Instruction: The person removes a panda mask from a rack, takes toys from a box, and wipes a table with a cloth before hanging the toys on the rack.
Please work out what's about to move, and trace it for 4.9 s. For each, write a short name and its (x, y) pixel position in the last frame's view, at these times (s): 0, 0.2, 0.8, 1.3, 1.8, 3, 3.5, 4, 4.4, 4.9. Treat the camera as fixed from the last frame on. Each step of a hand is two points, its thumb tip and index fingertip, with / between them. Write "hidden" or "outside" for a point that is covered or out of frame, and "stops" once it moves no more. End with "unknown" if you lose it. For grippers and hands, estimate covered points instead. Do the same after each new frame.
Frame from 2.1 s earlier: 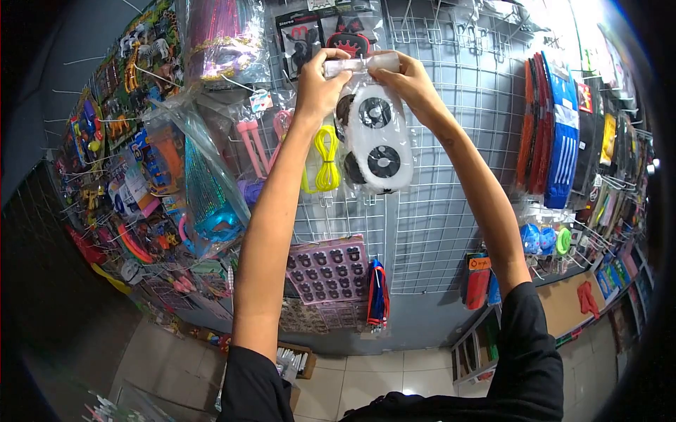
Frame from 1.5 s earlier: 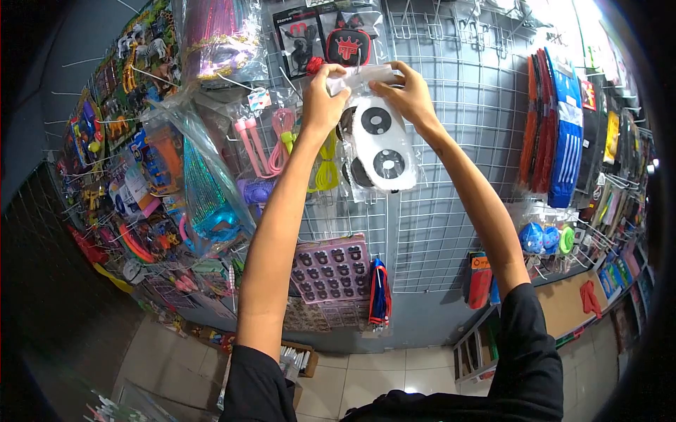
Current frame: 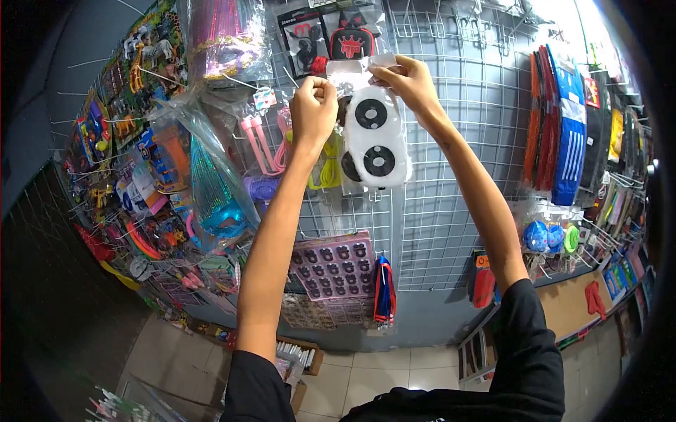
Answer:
panda mask in clear plastic bag: (374, 133) (379, 120) (382, 133) (383, 135) (390, 130) (369, 147) stops
left hand: (331, 81)/(330, 88) (332, 66)/(333, 75) (352, 111)/(323, 95) (370, 148)/(348, 131) (363, 171)/(365, 164) (364, 375)/(359, 369) outside outside outside unknown
right hand: (373, 70)/(374, 69) (377, 49)/(377, 46) (374, 79)/(391, 67) (386, 136)/(402, 113) (393, 129)/(405, 112) (388, 365)/(389, 363) (399, 362)/(408, 363) outside outside outside

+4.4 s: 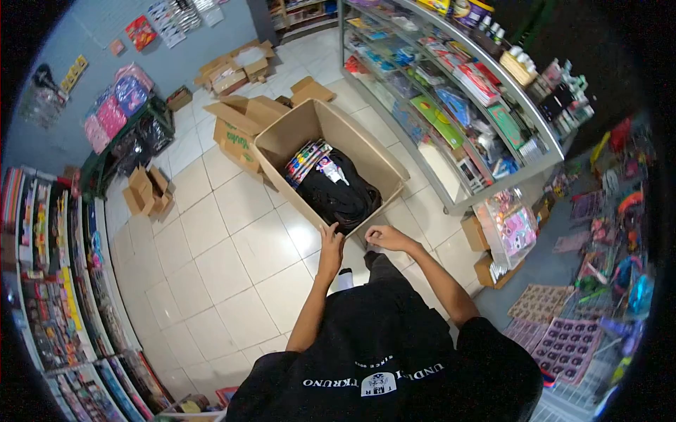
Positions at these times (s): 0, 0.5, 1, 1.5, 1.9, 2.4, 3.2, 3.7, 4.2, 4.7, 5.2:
card of colored round magnets: hidden hidden hidden hidden hidden hidden (285, 121) (258, 317) outside outside outside
left hand: (344, 240)/(342, 237) (332, 218)/(308, 213) (315, 208)/(297, 198) (311, 207)/(294, 197) (310, 207)/(293, 198) (310, 207)/(293, 195) (315, 205)/(286, 203) (278, 278)/(280, 275) (312, 409)/(312, 406) outside outside
right hand: (368, 238)/(369, 238) (350, 195)/(351, 198) (320, 168)/(320, 170) (302, 162)/(300, 161) (290, 156)/(294, 157) (297, 154)/(298, 159) (318, 145)/(321, 151) (306, 242)/(309, 245) (289, 367)/(275, 362) (328, 408)/(311, 413) outside

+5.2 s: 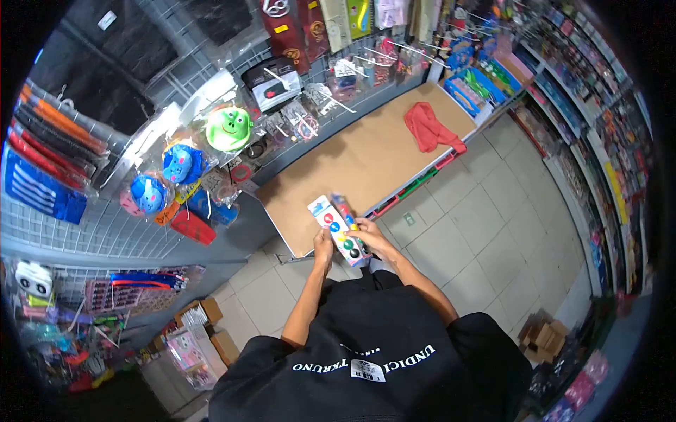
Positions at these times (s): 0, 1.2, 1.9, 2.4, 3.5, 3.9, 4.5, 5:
card of colored round magnets: (337, 229) (315, 198) stops
card of colored round magnets: (350, 219) (326, 184) stops
red cloth: (430, 128) (426, 125) (351, 180) (334, 196) (349, 195) (344, 196) (343, 196) (333, 177)
left hand: (326, 225)/(336, 230) (340, 228)/(322, 216) (350, 240)/(336, 229) (346, 241)/(334, 230) (347, 242)/(343, 222) (342, 239)/(342, 227) (344, 235)/(342, 226) (344, 230)/(343, 221)
right hand: (347, 232)/(351, 222) (417, 136)/(422, 121) (352, 197)/(347, 183) (322, 222)/(315, 211) (350, 195)/(352, 177) (339, 211)/(334, 197) (336, 206)/(334, 194) (319, 172)/(315, 160)

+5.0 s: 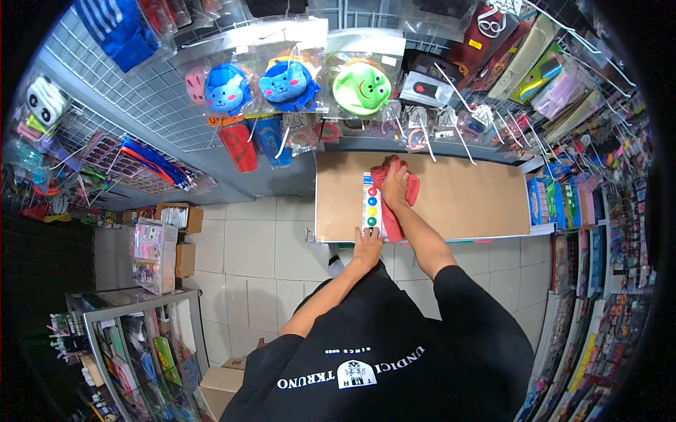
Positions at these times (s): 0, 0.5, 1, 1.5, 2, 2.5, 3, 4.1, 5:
card of colored round magnets: (372, 206) (372, 206) (370, 211) (356, 214) (373, 203) (372, 209) (371, 224) (177, 328) (35, 188)
card of colored round magnets: (397, 199) (397, 199) (397, 199) (397, 199) (393, 202) (394, 202) (390, 205) (384, 202) (166, 240)
red cloth: (396, 190) (432, 224) (431, 264) (424, 215) (431, 216) stops
left hand: (377, 244)/(380, 236) (373, 243)/(379, 234) (368, 248)/(374, 238) (356, 242)/(352, 231) (370, 239)/(369, 225) (374, 244)/(369, 229) (377, 257)/(354, 234) (226, 322)/(206, 321) (59, 190)/(45, 191)
right hand: (388, 178)/(393, 165) (448, 211)/(452, 202) (444, 249)/(451, 241) (429, 207)/(440, 193) (382, 209)/(388, 203) (383, 214)/(393, 200) (385, 208)/(400, 198) (390, 214)/(398, 206) (180, 250)/(173, 234)

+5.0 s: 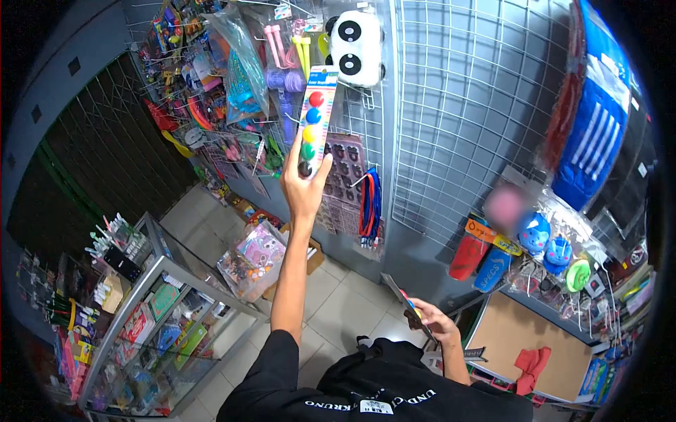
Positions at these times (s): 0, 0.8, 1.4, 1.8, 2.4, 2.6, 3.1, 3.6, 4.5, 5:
card of colored round magnets: (314, 119) (361, 133) (366, 123) stops
card of colored round magnets: (408, 305) (374, 277) (364, 168) (340, 118) (369, 130) stops
left hand: (330, 157)/(301, 133) (369, 165)/(351, 138) (329, 227)/(321, 220) (299, 305)/(298, 302) (303, 325)/(305, 329) (305, 325)/(305, 328) (322, 320)/(320, 321) (380, 347)/(379, 345) (353, 382)/(355, 374) (342, 415)/(345, 409)
right hand: (423, 323)/(404, 300) (379, 299)/(374, 277) (352, 183)/(374, 156) (323, 133)/(342, 111) (356, 145)/(374, 127) (374, 185)/(395, 175) (346, 410)/(357, 409) outside outside outside

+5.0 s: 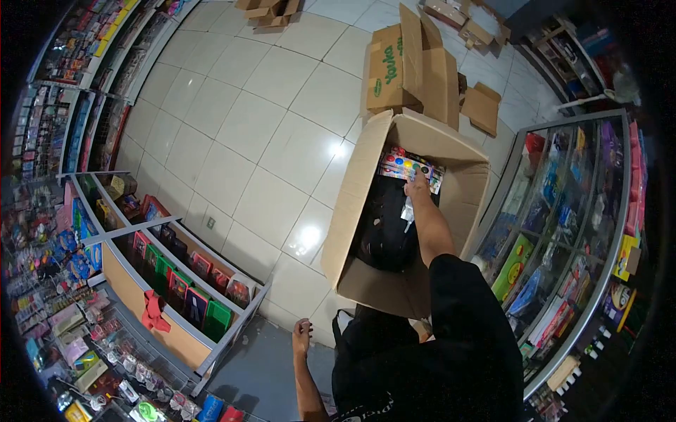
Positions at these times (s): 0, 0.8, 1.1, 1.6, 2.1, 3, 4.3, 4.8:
stack of colored magnet cards: (412, 169) (424, 170) (436, 202) (299, 330) (256, 379) (176, 339) (176, 349) (176, 349)
left hand: (307, 321)/(307, 319) (314, 329)/(315, 328) (301, 313)/(302, 310) (276, 348)/(277, 330) (253, 382)/(253, 367) (181, 340)/(181, 338) (181, 341)/(179, 355) (181, 335)/(172, 340)
right hand: (419, 165)/(417, 174) (440, 179)/(438, 181) (462, 209)/(459, 203) (293, 310)/(283, 312) (247, 383)/(238, 368) (172, 340)/(168, 329) (161, 337)/(150, 337) (142, 327)/(136, 326)

